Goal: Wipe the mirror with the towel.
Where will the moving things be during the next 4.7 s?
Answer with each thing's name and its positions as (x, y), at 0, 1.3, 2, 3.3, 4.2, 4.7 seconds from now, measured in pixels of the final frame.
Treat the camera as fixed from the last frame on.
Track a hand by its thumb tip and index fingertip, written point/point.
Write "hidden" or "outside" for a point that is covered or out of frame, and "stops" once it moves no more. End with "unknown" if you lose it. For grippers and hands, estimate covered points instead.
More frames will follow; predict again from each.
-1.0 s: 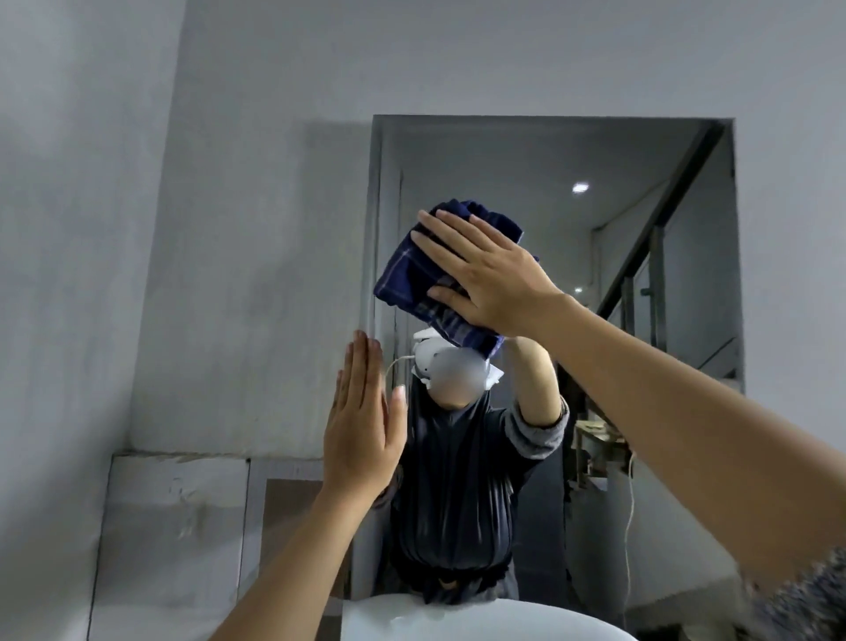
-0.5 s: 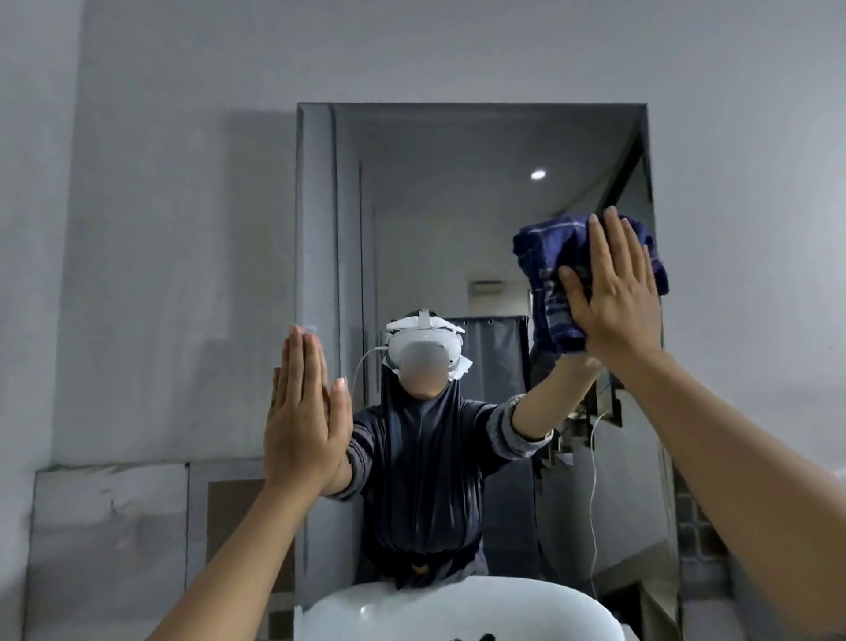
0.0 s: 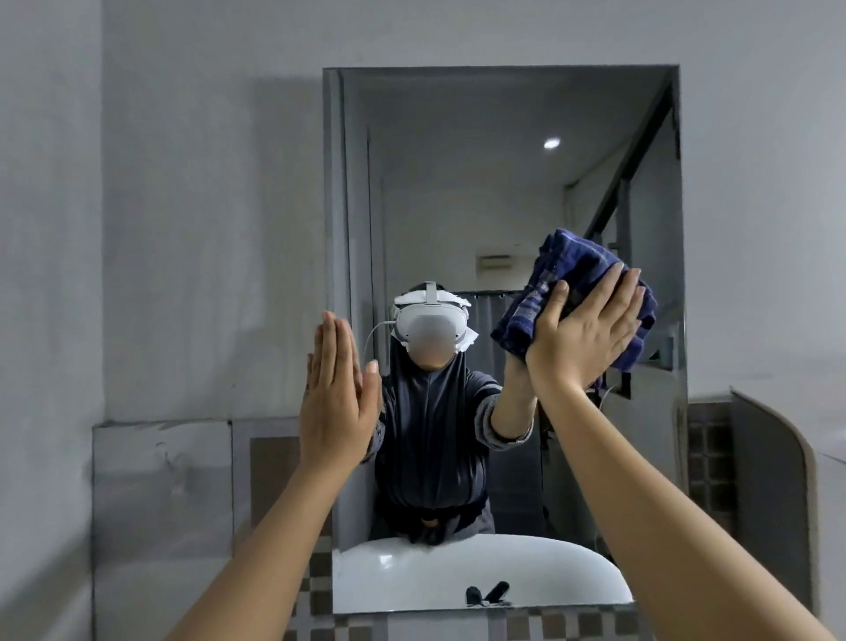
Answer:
blue plaid towel: (571, 301) (578, 320) (516, 383) (629, 424) (394, 438) (485, 452)
left hand: (372, 363)/(340, 319) (374, 418)/(340, 368) (376, 462)/(339, 414) (372, 487)/(334, 436) (366, 580)/(332, 514) (371, 549)/(330, 496)
right hand: (565, 283)/(622, 264) (564, 319)/(581, 266) (506, 368)/(562, 353) (613, 414)/(652, 374) (372, 423)/(404, 376) (469, 465)/(445, 413)

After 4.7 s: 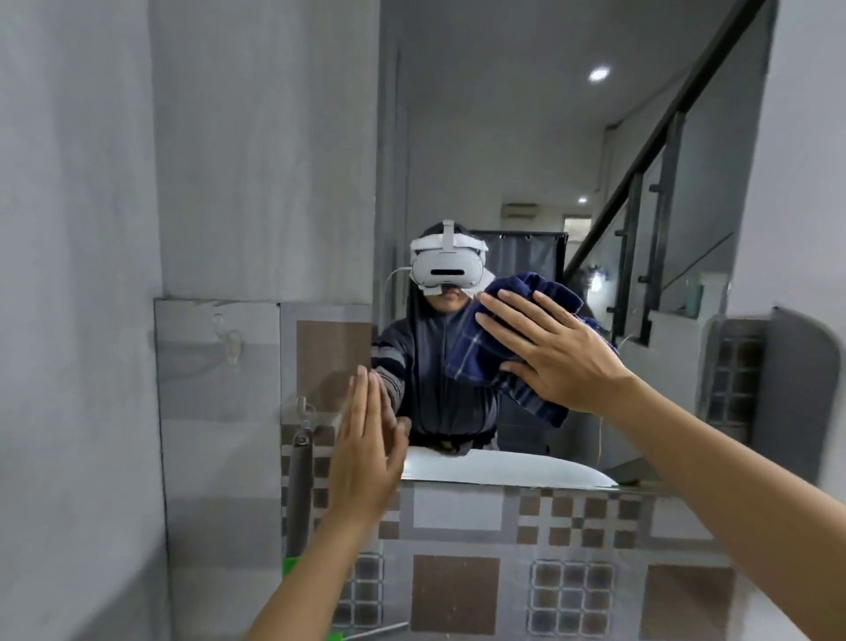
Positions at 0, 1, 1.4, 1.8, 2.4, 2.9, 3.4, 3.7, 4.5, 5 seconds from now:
blue plaid towel: (518, 346) (567, 407) (422, 433) (454, 457) (628, 461) (558, 471) (433, 476) (433, 479) (346, 584) (258, 606)
left hand: (407, 422)/(373, 371) (401, 296)/(394, 252) (395, 301)/(387, 257) (397, 309)/(384, 268) (396, 313)/(383, 271) (392, 329)/(383, 285) (360, 435)/(357, 409) (381, 463)/(370, 438) (341, 487)/(360, 455) (231, 510)/(247, 482)
right hand: (502, 357)/(483, 308) (568, 395)/(619, 397) (406, 427)/(432, 389) (444, 466)/(411, 434) (626, 455)/(671, 439) (554, 466)/(604, 461) (418, 472)/(430, 433) (419, 475)/(430, 432) (384, 497)/(363, 481) (296, 511)/(299, 511)

